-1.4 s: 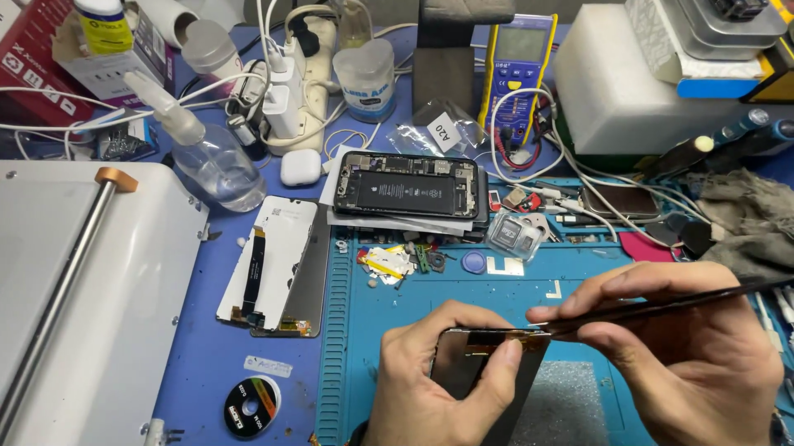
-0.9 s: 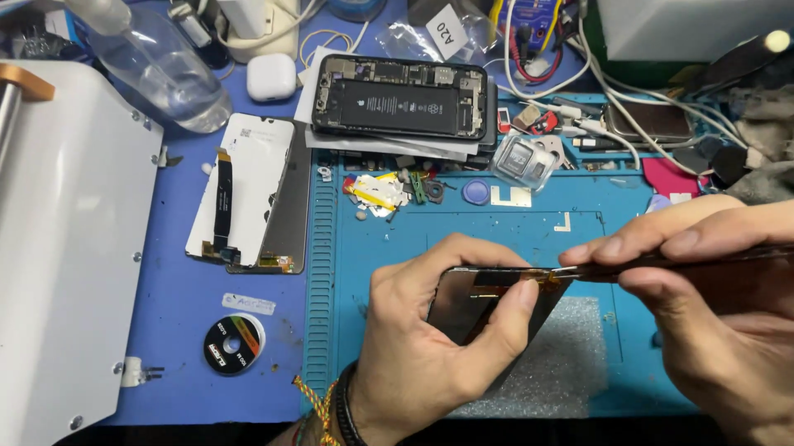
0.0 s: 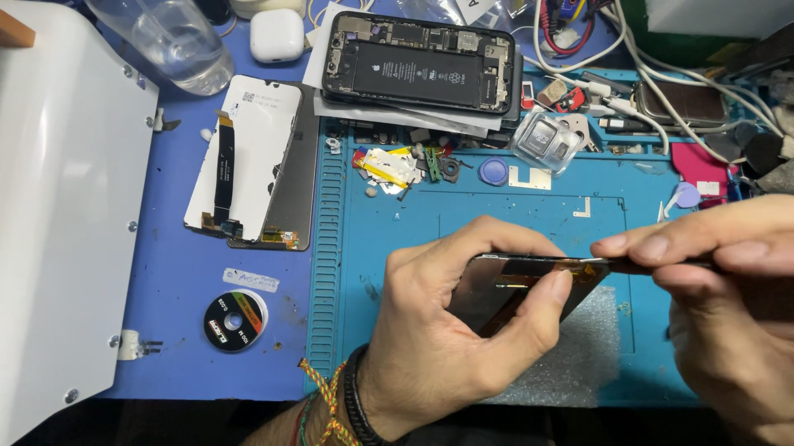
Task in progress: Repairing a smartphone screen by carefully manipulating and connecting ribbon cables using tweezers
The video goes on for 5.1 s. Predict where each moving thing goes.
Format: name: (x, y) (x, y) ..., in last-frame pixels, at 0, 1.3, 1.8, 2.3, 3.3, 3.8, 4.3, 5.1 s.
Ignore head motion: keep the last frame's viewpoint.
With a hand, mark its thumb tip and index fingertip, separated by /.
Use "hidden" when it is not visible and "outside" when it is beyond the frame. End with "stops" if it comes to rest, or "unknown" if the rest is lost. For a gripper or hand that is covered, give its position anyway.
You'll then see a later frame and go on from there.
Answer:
phone screen panel with orange ribbon cable: (527, 301) (528, 304) (522, 318) (531, 319) (544, 321) (556, 304) (565, 309) (566, 308)
black curved-tip tweezers: (695, 263) (748, 261) hidden hidden outside (734, 269) (702, 303) (700, 297)
left hand: (566, 280)/(552, 270) (565, 285)/(553, 274) (563, 277)/(554, 268) (571, 274)/(560, 267) (587, 294)/(565, 279) (594, 300)/(582, 282) (607, 308)/(594, 280) (610, 308)/(598, 280)
right hand: (698, 265)/(723, 244) (766, 289)/(735, 246) (669, 381)/(654, 345) (671, 421)/(642, 383) outside (733, 266)/(720, 246) (702, 297)/(689, 292) (705, 303)/(748, 301)

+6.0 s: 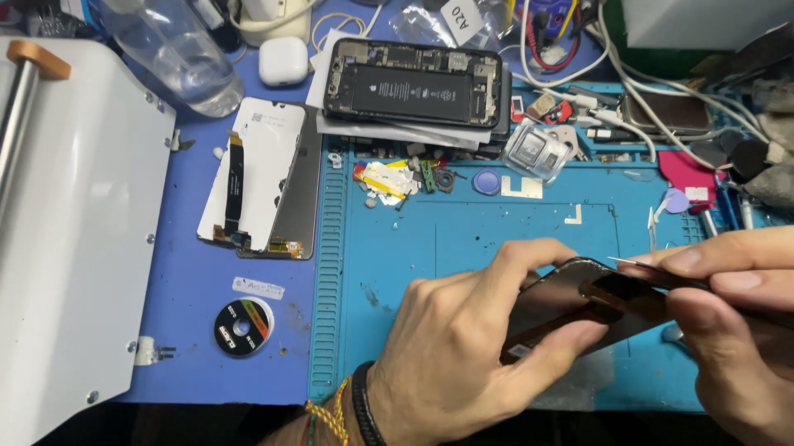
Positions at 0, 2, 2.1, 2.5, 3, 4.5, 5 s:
phone screen panel with orange ribbon cable: (581, 316) hidden hidden (479, 329) (488, 356) (478, 348) (477, 345)
black curved-tip tweezers: (707, 285) hidden (579, 303) (671, 297) (673, 305) stops
left hand: (595, 332)/(565, 257) (517, 258)/(504, 268) (517, 264)/(507, 275) (545, 294)/(543, 276) (566, 423)/(532, 303) (541, 397)/(535, 303) (547, 399)/(528, 307)

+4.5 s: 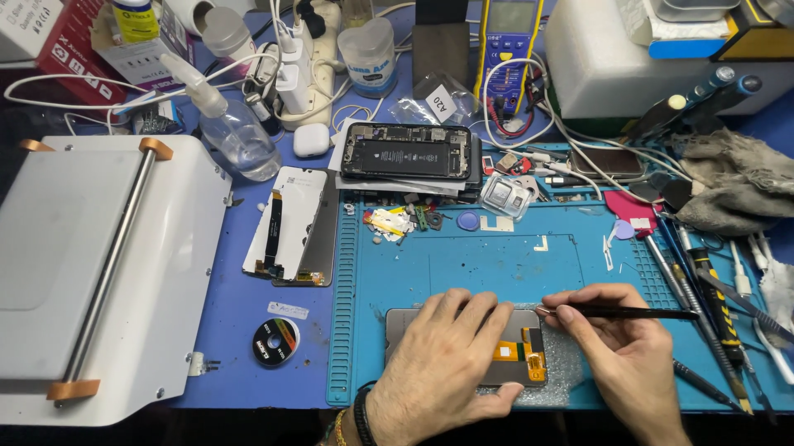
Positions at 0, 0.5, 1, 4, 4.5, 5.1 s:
phone screen panel with orange ribbon cable: (465, 348) (465, 346) (465, 337) (467, 330) stops
black curved-tip tweezers: (618, 312) (621, 314) (636, 316) (568, 353) (572, 356) (587, 356)
left hand: (518, 387)/(506, 309) (523, 389)/(501, 312) (529, 367)/(507, 300) (510, 305)/(510, 319) stops
right hand: (565, 313)/(574, 301) (565, 316)/(576, 303) (586, 311)/(608, 307) (664, 379)/(648, 344) (648, 366)/(614, 332) (597, 352)/(574, 335)

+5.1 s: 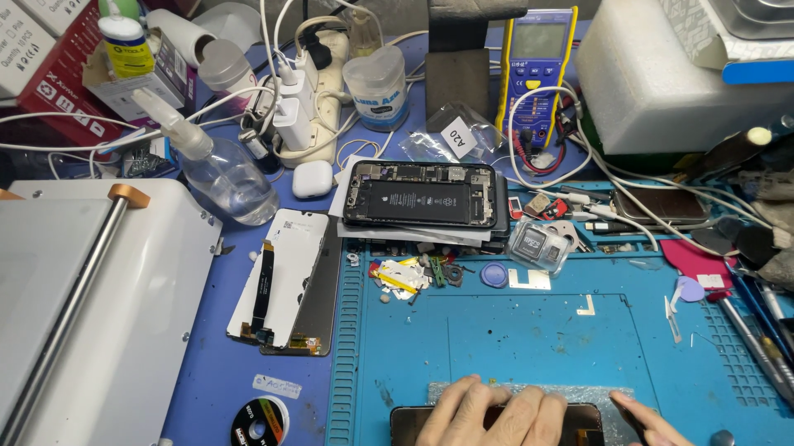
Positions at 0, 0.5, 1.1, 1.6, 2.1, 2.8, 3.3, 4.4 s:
phone screen panel with orange ribbon cable: (496, 431) (496, 432) (497, 432) (500, 432) outside outside outside (513, 443)
black curved-tip tweezers: (630, 424) (644, 425) (660, 426) (669, 433) outside outside outside (706, 443)
left hand: (547, 397)/(548, 425) (553, 400)/(549, 426) (564, 408)/(554, 414) (574, 413)/(560, 401) outside/(566, 403) (585, 443)/(569, 409) (596, 435)/(590, 422) outside/(532, 414)
right hand: (644, 420)/(612, 394) (654, 417)/(621, 393) (661, 426)/(633, 391) (666, 427)/(626, 407) (684, 422)/(701, 442) outside/(761, 433) outside (672, 432)/(699, 424)

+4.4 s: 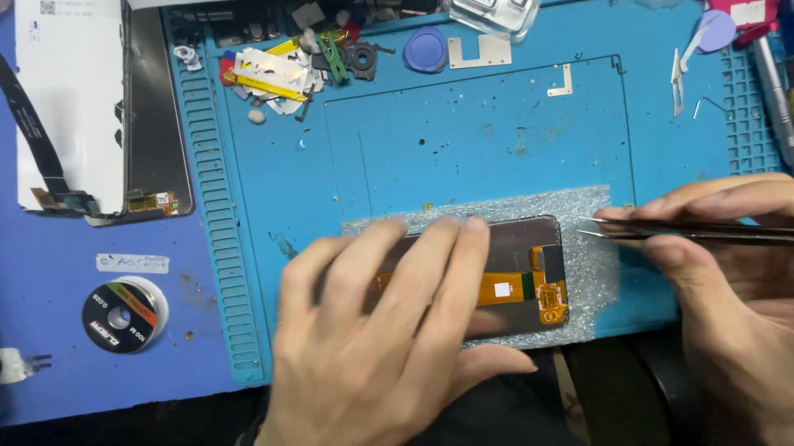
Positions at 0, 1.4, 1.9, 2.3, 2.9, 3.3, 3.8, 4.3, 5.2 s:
phone screen panel with orange ribbon cable: (447, 282) (432, 297) (432, 306) (436, 309) (436, 302) (440, 298) (441, 299) (442, 300) (446, 321)
black curved-tip tweezers: (701, 232) hidden (651, 258) (624, 262) (622, 266) (641, 251) (664, 250) (667, 248) (725, 243)
left hand: (540, 361)/(476, 239) (544, 300)/(515, 242) (557, 353)/(518, 245) (565, 351)/(520, 251) (560, 348)/(517, 244) (557, 351)/(513, 242) (555, 349)/(514, 241) (554, 339)/(515, 243) (587, 370)/(533, 252)
right hand: (656, 226)/(698, 210) (724, 240)/(678, 211) (623, 241)/(586, 222) (627, 234)/(594, 232) (621, 277)/(600, 225) (619, 255)/(605, 223) (636, 265)/(612, 241) (638, 255)/(618, 247) (609, 268)/(593, 252)

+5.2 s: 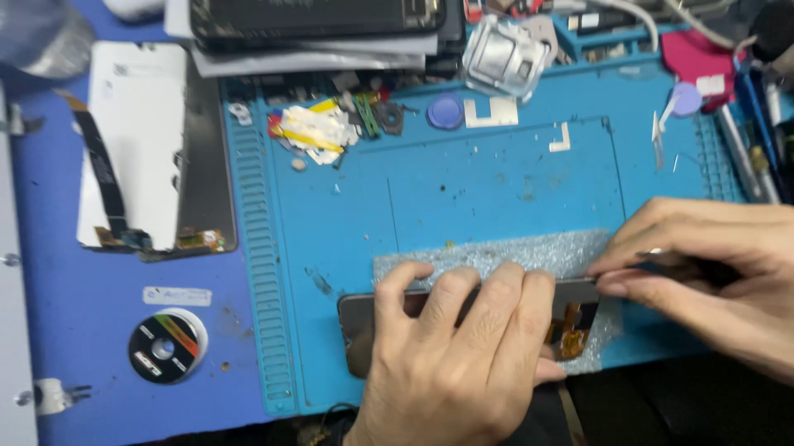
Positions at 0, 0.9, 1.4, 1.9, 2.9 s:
phone screen panel with orange ribbon cable: (466, 328) (470, 296) (473, 296) (474, 309) (470, 315)
black curved-tip tweezers: (695, 263) (634, 257) (637, 264) (653, 256) (690, 254)
left hand: (588, 362)/(537, 270) (513, 266)/(522, 290) (524, 264)/(519, 283) (602, 355)/(531, 256) (579, 356)/(533, 267)
right hand: (601, 286)/(586, 272) (601, 249)/(596, 262) (617, 242)/(600, 272) (612, 265)/(611, 267) (633, 259)/(601, 228)

